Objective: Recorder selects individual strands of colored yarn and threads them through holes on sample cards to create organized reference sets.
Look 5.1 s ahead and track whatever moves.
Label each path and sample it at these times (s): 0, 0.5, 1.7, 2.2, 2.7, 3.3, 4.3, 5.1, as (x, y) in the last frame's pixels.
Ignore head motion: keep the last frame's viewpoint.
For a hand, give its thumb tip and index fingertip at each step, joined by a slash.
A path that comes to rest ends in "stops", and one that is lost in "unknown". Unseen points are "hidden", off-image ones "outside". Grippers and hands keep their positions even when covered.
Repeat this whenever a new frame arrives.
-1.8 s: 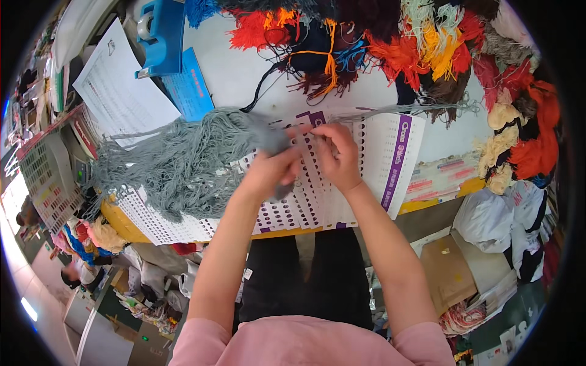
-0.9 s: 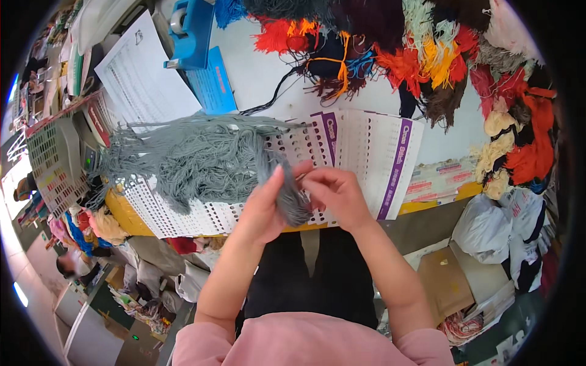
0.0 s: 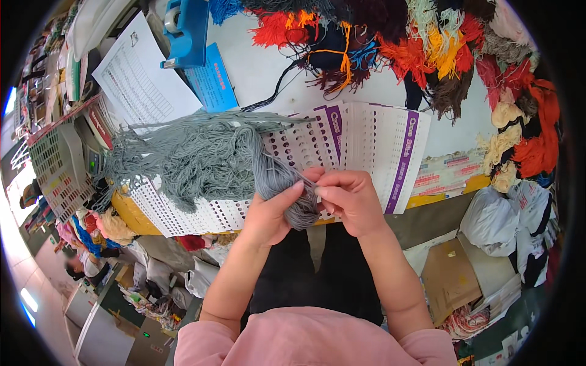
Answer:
large grey yarn bundle: (220, 165) (216, 163) (190, 171) (228, 146) (230, 145) (227, 144) (234, 159) (235, 160)
grey yarn strand: hidden (311, 180) hidden (423, 99) (412, 104) (399, 108) hidden hidden
white and purple perforated sample cards: (385, 156) (385, 156) (385, 156) (385, 156) (397, 152) stops
left hand: (298, 182)/(313, 169) (300, 180)/(307, 176) (150, 195)/(148, 195) (331, 133)/(333, 133) (322, 129)/(321, 129) (313, 140)/(322, 130) (297, 163)/(328, 165) (325, 190)/(328, 181)
right hand: (321, 191)/(315, 192) (324, 186)/(310, 180) (485, 146)/(480, 134) (364, 135)/(367, 130) (334, 144)/(338, 123) (341, 139)/(339, 126) (324, 187)/(319, 189) (339, 195)/(329, 192)

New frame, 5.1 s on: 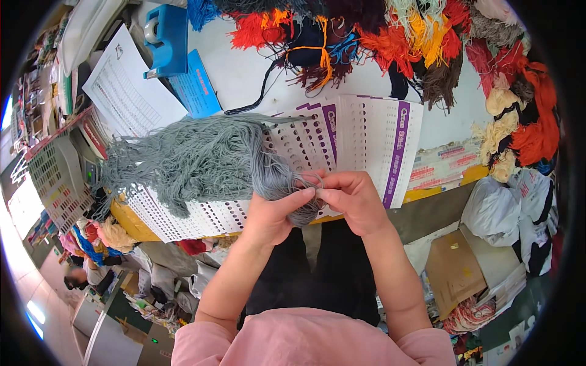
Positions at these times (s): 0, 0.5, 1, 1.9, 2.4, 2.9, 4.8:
large grey yarn bundle: (218, 165) (212, 163) (191, 166) (226, 136) (229, 140) (188, 166) (196, 162)
grey yarn strand: (313, 184) (321, 160) (445, 109) (411, 100) (397, 101) (270, 116) hidden
white and purple perforated sample cards: (379, 151) (379, 151) (379, 151) (393, 145) (388, 150) stops
left hand: (309, 190)/(313, 180) (253, 172)/(248, 175) (248, 162)/(255, 157) (319, 124)/(321, 134) (323, 139)/(319, 137) (209, 196)/(225, 179) (240, 156)/(250, 152)
right hand: (324, 194)/(314, 191) (377, 178)/(374, 162) (402, 129)/(401, 124) (328, 141)/(330, 120) (335, 132)/(335, 117) (331, 137)/(336, 115) (440, 134)/(438, 126)

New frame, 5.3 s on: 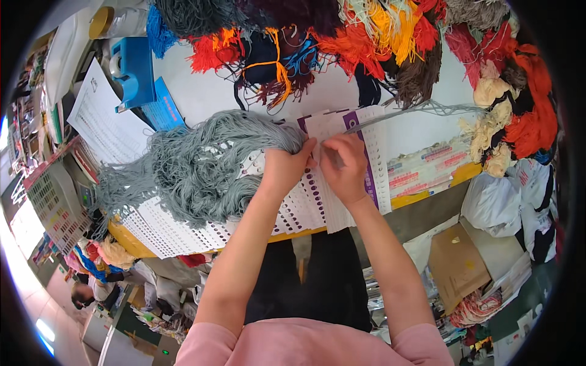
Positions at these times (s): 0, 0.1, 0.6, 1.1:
grey yarn strand: (407, 111) (407, 110) (407, 117) (395, 114)
left hand: (314, 142)/(311, 143) (313, 142)/(310, 146) (299, 146)/(298, 161) (285, 140)/(289, 146)
right hand: (327, 152)/(329, 143) (325, 154)/(327, 144) (325, 146)/(328, 133) (310, 152)/(307, 133)

